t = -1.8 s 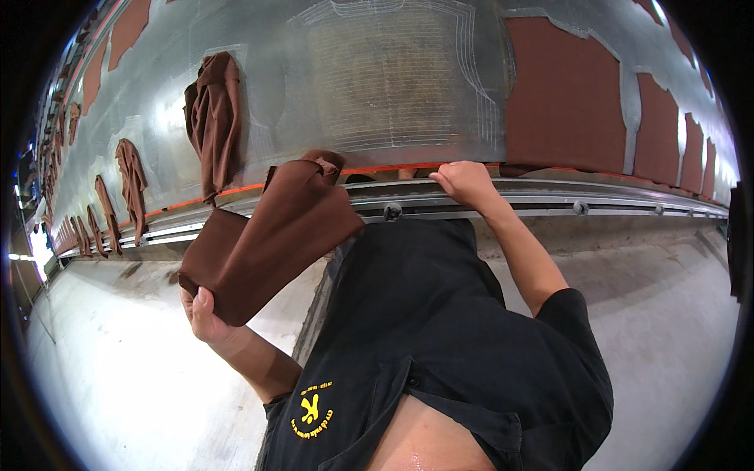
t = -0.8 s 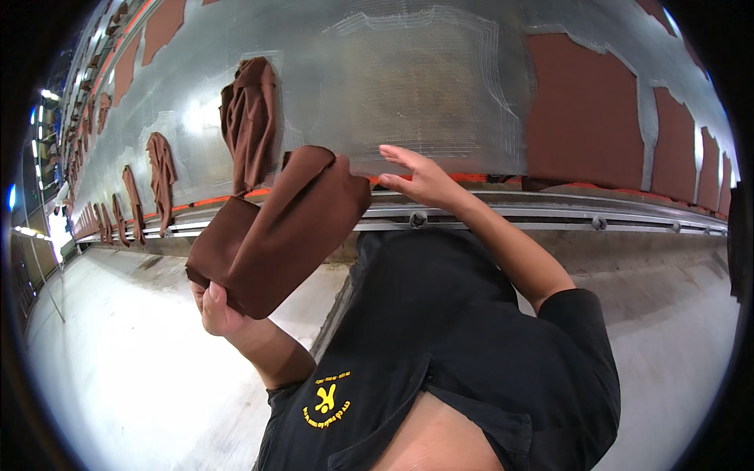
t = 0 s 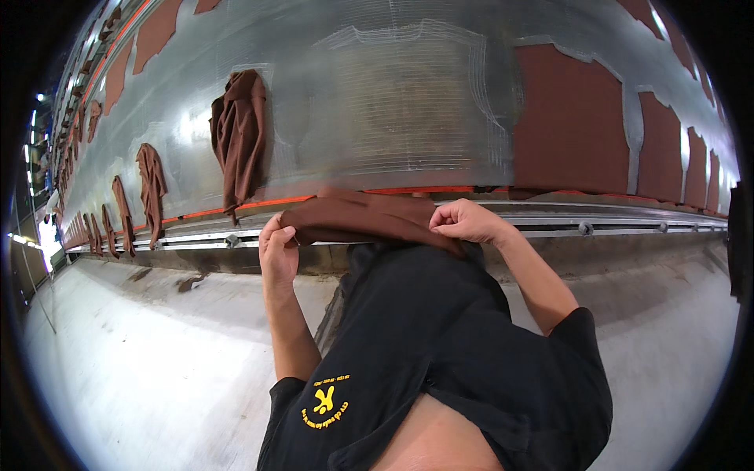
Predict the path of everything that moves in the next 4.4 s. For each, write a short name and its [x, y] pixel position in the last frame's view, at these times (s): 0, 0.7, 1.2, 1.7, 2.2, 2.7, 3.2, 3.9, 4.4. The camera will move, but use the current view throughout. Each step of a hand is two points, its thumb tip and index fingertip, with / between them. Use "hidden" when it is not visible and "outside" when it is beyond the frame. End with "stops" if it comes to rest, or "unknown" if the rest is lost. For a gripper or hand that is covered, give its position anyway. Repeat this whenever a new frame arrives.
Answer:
brown fabric shirt panel: [365, 219] [404, 187] [396, 170] [394, 131] [398, 101] [398, 108] stops
left hand: [285, 231]/[292, 216] [310, 216]/[317, 207] [309, 196]/[314, 185] [284, 118]/[290, 122] [311, 80]/[319, 88] [312, 90]/[319, 98] [311, 94]/[319, 103] stops
right hand: [436, 230]/[431, 227] [491, 165]/[457, 175] [483, 169]/[471, 168] [505, 102]/[494, 102] [482, 68]/[479, 75] [483, 82]/[480, 88] [482, 85]/[479, 90] stops

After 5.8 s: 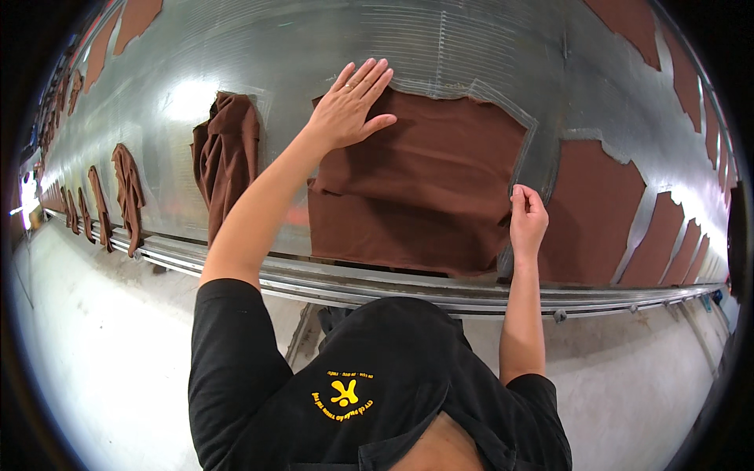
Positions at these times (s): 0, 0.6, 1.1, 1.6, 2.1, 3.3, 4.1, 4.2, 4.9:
left hand: [392, 114]/[387, 68] [436, 144]/[422, 99] [442, 138]/[442, 111] [468, 103]/[469, 94] [469, 96]/[464, 90] [515, 194]/[525, 161] [470, 167]/[484, 123] [461, 197]/[480, 154] [375, 68]/[364, 48]
right hand: [518, 188]/[516, 189] [505, 181]/[507, 188] [507, 174]/[508, 180] [507, 151]/[506, 158] [514, 156]/[514, 159] [538, 184]/[538, 182] [518, 210]/[515, 208] [520, 213]/[517, 210] [521, 219]/[518, 215]

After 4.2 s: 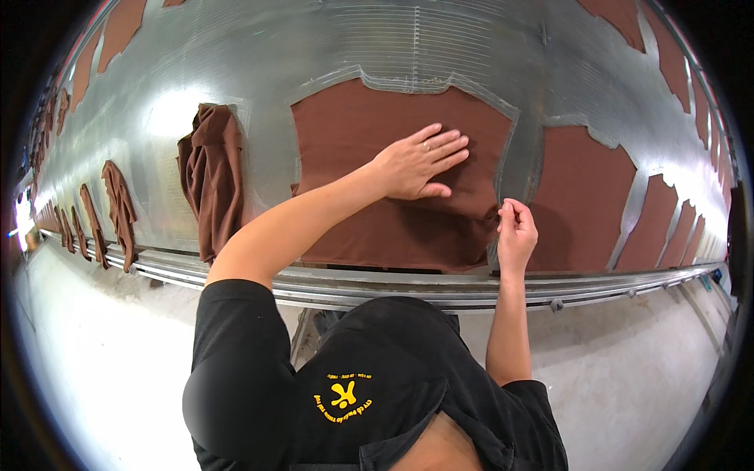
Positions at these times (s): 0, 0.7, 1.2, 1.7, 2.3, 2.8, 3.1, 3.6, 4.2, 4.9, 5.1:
brown fabric shirt panel: [398, 177] [401, 179] [394, 169] [403, 177] [401, 200] [402, 196] [397, 189] [402, 181] [402, 182] [397, 180] [397, 180]
left hand: [446, 192]/[463, 148] [351, 69]/[340, 50] [283, 208]/[273, 206] [247, 237]/[237, 228] [259, 268]/[259, 257] [287, 259]/[281, 249] [325, 203]/[310, 169] [469, 204]/[484, 165] [482, 223]/[491, 187] [432, 274]/[443, 264] [335, 245]/[328, 238]
right hand: [508, 205]/[505, 202] [510, 211]/[507, 207] [473, 245]/[477, 247] [520, 264]/[517, 256] [506, 294]/[502, 285] [475, 269]/[483, 263] [472, 234]/[480, 233] [476, 245]/[481, 241] [476, 250]/[481, 245] [439, 221]/[464, 193] [444, 139]/[474, 109]

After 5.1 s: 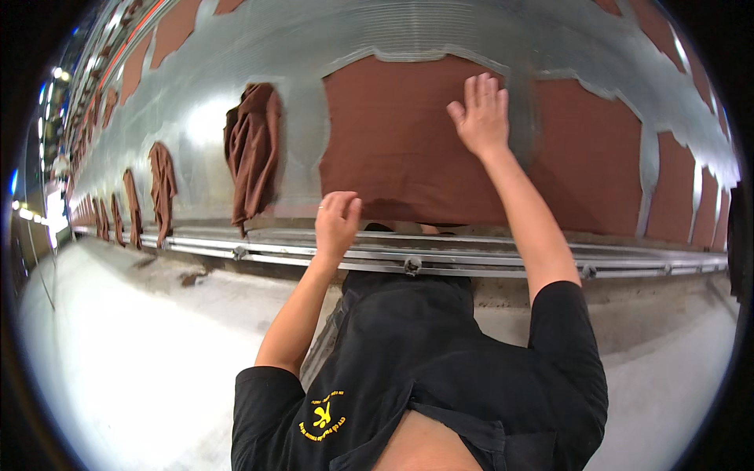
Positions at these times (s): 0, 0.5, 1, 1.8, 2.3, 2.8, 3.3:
left hand: [358, 201]/[352, 195] [336, 203]/[332, 200] [330, 209]/[329, 191] [295, 264]/[291, 252] [259, 293]/[260, 285] [243, 269]/[247, 261] [227, 250]/[231, 243]
right hand: [451, 105]/[474, 78] [385, 188]/[364, 157] [358, 218]/[340, 186] [346, 233]/[337, 204] [312, 247]/[318, 238] [384, 178]/[387, 175] [339, 215]/[349, 208]

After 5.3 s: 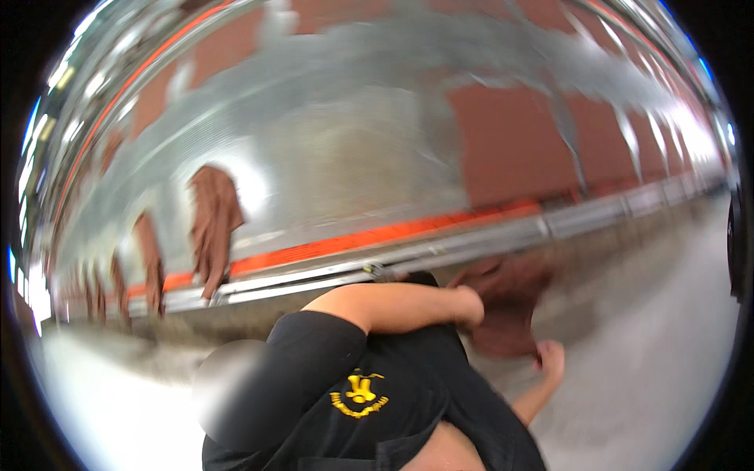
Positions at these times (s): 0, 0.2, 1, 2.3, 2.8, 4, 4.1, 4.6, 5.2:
brown fabric shirt panel: [504, 306] [514, 291] [352, 166] [371, 211] [355, 163] [363, 184] stops
left hand: [471, 321]/[475, 318] [460, 265]/[469, 261] [285, 250]/[293, 236] [286, 200]/[286, 189] [276, 145]/[275, 135] [286, 166]/[286, 158] [286, 166]/[286, 158] [290, 165]/[289, 158] [285, 148]/[279, 149]
right hand: [552, 339]/[549, 336] [594, 304]/[599, 293] [465, 197]/[461, 194] [430, 157]/[423, 161] [419, 110]/[416, 114] [418, 133]/[416, 139] [418, 134]/[417, 140] [422, 131]/[420, 136] [374, 121]/[376, 114]

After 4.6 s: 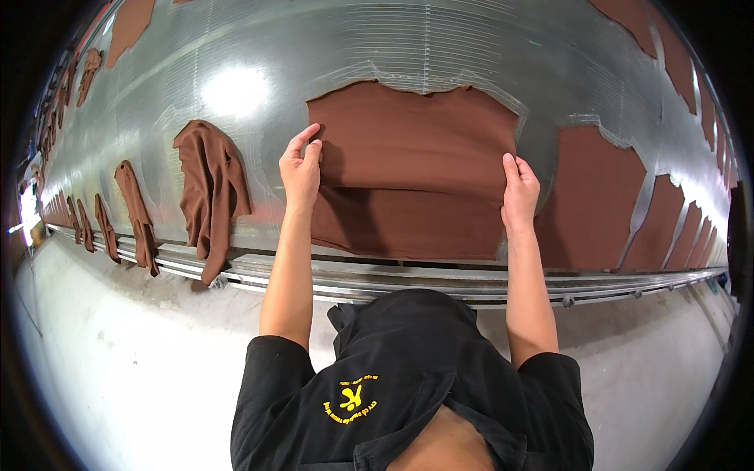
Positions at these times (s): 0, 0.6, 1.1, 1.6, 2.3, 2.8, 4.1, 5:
left hand: [317, 141]/[317, 127] [314, 116]/[303, 110] [315, 100]/[297, 95] [331, 106]/[310, 92] [370, 107]/[345, 72] [422, 175]/[425, 133] [474, 140]/[476, 92] [410, 121]/[384, 80]
right hand: [509, 154]/[502, 155] [459, 131]/[467, 121] [377, 78]/[381, 74] [405, 64]/[407, 60] [521, 187]/[520, 188] [503, 179]/[502, 183] [512, 144]/[513, 144] [531, 185]/[531, 183]

